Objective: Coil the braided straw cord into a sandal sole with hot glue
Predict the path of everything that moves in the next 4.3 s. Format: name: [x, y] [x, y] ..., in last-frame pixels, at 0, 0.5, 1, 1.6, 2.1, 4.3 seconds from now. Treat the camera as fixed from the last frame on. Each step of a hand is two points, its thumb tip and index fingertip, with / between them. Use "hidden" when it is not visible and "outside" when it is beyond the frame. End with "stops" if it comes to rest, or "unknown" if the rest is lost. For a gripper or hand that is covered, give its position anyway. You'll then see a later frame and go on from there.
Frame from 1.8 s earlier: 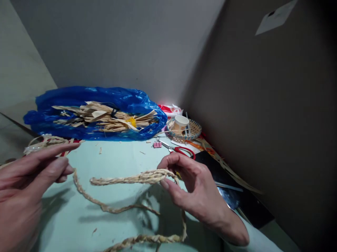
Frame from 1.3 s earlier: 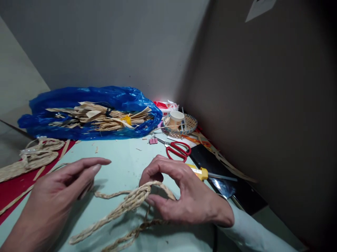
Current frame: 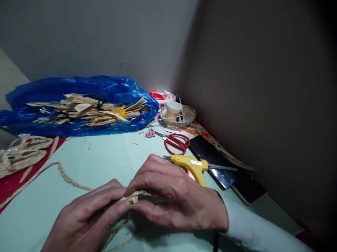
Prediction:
braided straw cord with coiled end: [126, 204] [125, 196] [124, 194] [130, 190] [114, 205] [126, 137]
right hand: [133, 213]/[126, 200] [139, 189]/[132, 198] [134, 197]/[129, 193] [137, 191]/[132, 182] [138, 189]/[136, 179] [165, 157]/[153, 148]

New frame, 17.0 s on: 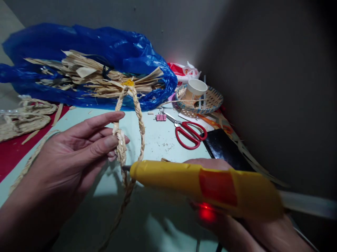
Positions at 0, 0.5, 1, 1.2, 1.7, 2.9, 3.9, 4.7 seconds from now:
braided straw cord with coiled end: [121, 150] [95, 156] [81, 184] [72, 188] [85, 225] [88, 200] [91, 198] [94, 196]
yellow hot glue gun: hidden [243, 176] [234, 208] [221, 193] hidden [215, 194] stops
left hand: [122, 137]/[113, 116] [87, 134]/[81, 98] [80, 156]/[72, 129] [76, 166]/[69, 141] [96, 206]/[87, 167] [103, 168]/[100, 154] [104, 165]/[99, 153] [107, 165]/[107, 158]

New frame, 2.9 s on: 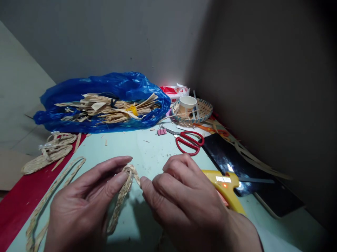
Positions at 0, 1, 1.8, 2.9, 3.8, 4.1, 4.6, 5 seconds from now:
braided straw cord with coiled end: [124, 190] [124, 192] [124, 192] [135, 183] [136, 183] [137, 180] [133, 183] [126, 180]
left hand: [130, 167]/[124, 161] [129, 167]/[124, 159] [131, 167]/[130, 162] [144, 169]/[132, 156] [146, 171]/[134, 165] [143, 170]/[133, 165] [139, 165]/[133, 160] [134, 164]/[126, 161]
right hand: [155, 188]/[153, 208] [145, 195]/[132, 192] [132, 204]/[128, 182] [157, 193]/[136, 174] [144, 195]/[133, 183] [147, 191]/[132, 183] [149, 185]/[131, 180] [138, 196]/[132, 181]

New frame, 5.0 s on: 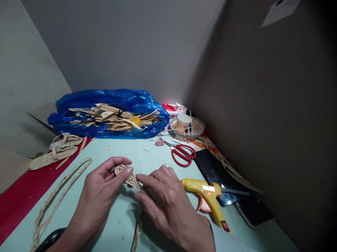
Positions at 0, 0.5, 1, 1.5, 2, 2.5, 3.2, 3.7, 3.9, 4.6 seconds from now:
braided straw cord with coiled end: [130, 179] [138, 174] [138, 179] [141, 183] [145, 165] [144, 168] [144, 167] [138, 173] [143, 167] [130, 172]
left hand: [139, 166]/[130, 164] [129, 157]/[138, 161] [140, 184]/[144, 169] [136, 184]/[148, 179] [129, 160]/[132, 145] [132, 163]/[130, 175] [140, 172]/[137, 182] [138, 187]/[138, 184] [140, 185]/[139, 181] [136, 172]/[135, 171]
right hand: [138, 194]/[134, 181] [149, 182]/[144, 181] [149, 185]/[144, 178] [148, 188]/[142, 182] [158, 173]/[152, 168] [159, 176]/[152, 171] [156, 178]/[157, 160] [149, 185]/[154, 159] [153, 178]/[158, 155] [145, 190]/[144, 166]

